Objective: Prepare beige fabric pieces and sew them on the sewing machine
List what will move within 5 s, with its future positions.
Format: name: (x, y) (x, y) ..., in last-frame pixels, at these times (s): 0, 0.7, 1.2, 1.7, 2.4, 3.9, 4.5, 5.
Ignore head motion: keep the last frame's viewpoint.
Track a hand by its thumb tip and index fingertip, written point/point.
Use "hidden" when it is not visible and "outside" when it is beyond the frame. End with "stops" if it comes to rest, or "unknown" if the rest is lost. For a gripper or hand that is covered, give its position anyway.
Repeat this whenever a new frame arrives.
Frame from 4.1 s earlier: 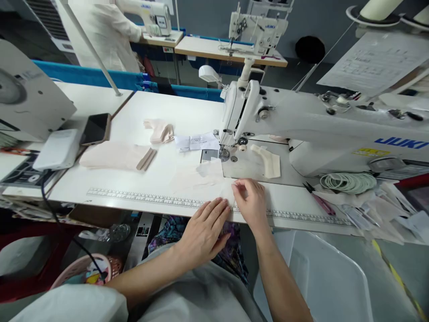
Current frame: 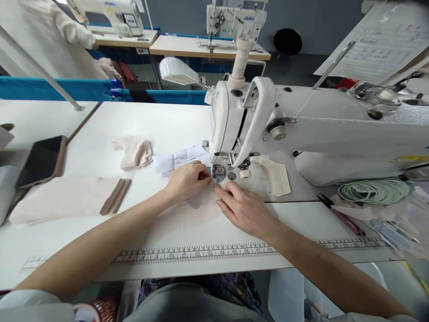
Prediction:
sheer beige fabric piece: (192, 205) (188, 204) (188, 199) (188, 197) (188, 194) (188, 192) stops
left hand: (208, 177)/(207, 179) (214, 210)/(214, 192) (214, 206)/(211, 186) (213, 203)/(213, 183) (213, 200)/(213, 180) stops
right hand: (218, 200)/(215, 187) (219, 199)/(215, 189) (219, 193)/(214, 182) (219, 190)/(213, 179) (219, 188)/(214, 178) (220, 187)/(215, 177) (237, 166)/(236, 174) (234, 167)/(234, 175)

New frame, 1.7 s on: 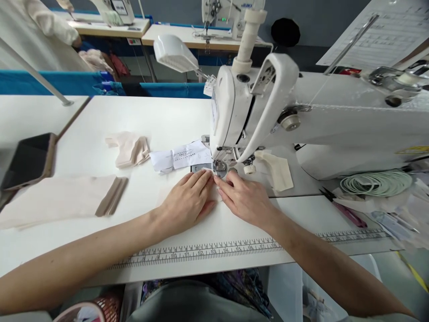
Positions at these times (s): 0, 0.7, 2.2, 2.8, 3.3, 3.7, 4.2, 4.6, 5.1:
sheer beige fabric piece: (189, 195) (189, 192) (188, 190) (189, 189) (188, 189) (191, 187) stops
left hand: (215, 200)/(214, 180) (215, 197)/(214, 177) (214, 196)/(214, 176) (214, 196)/(214, 175) (213, 196)/(215, 177) (213, 203)/(213, 194) (210, 190)/(209, 191) (205, 185)/(209, 188) (214, 195)/(214, 193)
right hand: (221, 187)/(214, 176) (220, 185)/(215, 174) (222, 184)/(216, 173) (239, 161)/(238, 170) (235, 163)/(235, 170) (234, 188)/(230, 187) (226, 198)/(225, 197) (229, 191)/(226, 199) (225, 191)/(222, 193)

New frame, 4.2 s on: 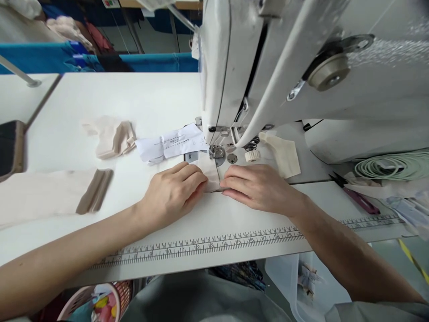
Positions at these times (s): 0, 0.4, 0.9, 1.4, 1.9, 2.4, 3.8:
sheer beige fabric piece: (186, 178) (184, 177) (184, 177) (187, 177) (191, 176) (191, 177) (197, 174)
left hand: (204, 181)/(205, 182) (199, 176)/(205, 178) (210, 186)/(211, 184) (207, 188)/(213, 185) (207, 188)/(212, 187) (208, 189)/(213, 189) (206, 188)/(215, 187)
right hand: (224, 189)/(223, 187) (227, 181)/(224, 189) (223, 181)/(219, 184) (230, 196)/(221, 192) (232, 193)/(224, 192) (234, 194)/(225, 193) (238, 190)/(236, 196)

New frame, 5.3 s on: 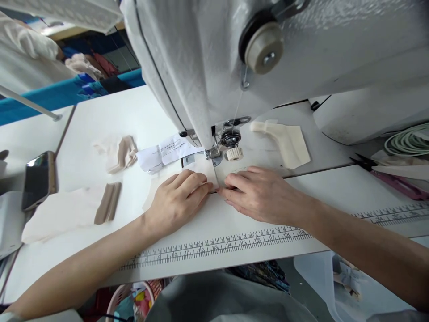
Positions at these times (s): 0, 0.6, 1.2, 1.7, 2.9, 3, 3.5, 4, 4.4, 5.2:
sheer beige fabric piece: (182, 182) (182, 182) (180, 183) (179, 184) (180, 184) (179, 184) (178, 184) (178, 184) (176, 179) (178, 172)
left hand: (208, 189)/(212, 185) (208, 190)/(212, 186) (205, 191)/(210, 189) (208, 189)/(211, 187) (209, 190)/(213, 187) (208, 190)/(212, 188) (208, 192)/(213, 188) (208, 192)/(212, 187) (206, 184)/(210, 179) (202, 175)/(208, 172)
right hand: (228, 192)/(228, 194) (230, 194)/(225, 194) (229, 192)/(222, 192) (227, 194)/(219, 190) (228, 196)/(223, 194) (228, 196)/(223, 194) (226, 197)/(217, 192) (226, 197)/(215, 192) (223, 190)/(213, 184) (224, 181)/(212, 175)

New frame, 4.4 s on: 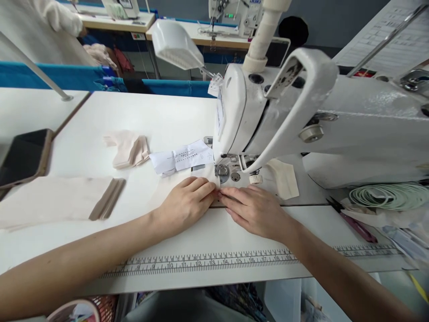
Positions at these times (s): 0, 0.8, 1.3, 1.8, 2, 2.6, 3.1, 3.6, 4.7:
sheer beige fabric piece: (186, 187) (189, 180) (189, 179) (189, 179) (188, 179) (188, 179) (188, 181) (189, 179) (188, 168)
left hand: (214, 197)/(217, 194) (211, 188)/(216, 186) (212, 188)/(216, 186) (212, 187)/(216, 187) (212, 187)/(216, 186) (213, 187)/(217, 187) (214, 202)/(217, 192) (213, 201)/(217, 189) (210, 186)/(215, 176)
right hand: (228, 206)/(218, 198) (230, 198)/(219, 190) (229, 198)/(219, 192) (231, 200)/(223, 195) (232, 200)/(223, 193) (230, 200)/(222, 190) (228, 199)/(220, 191) (227, 196)/(219, 187) (238, 170)/(238, 178)

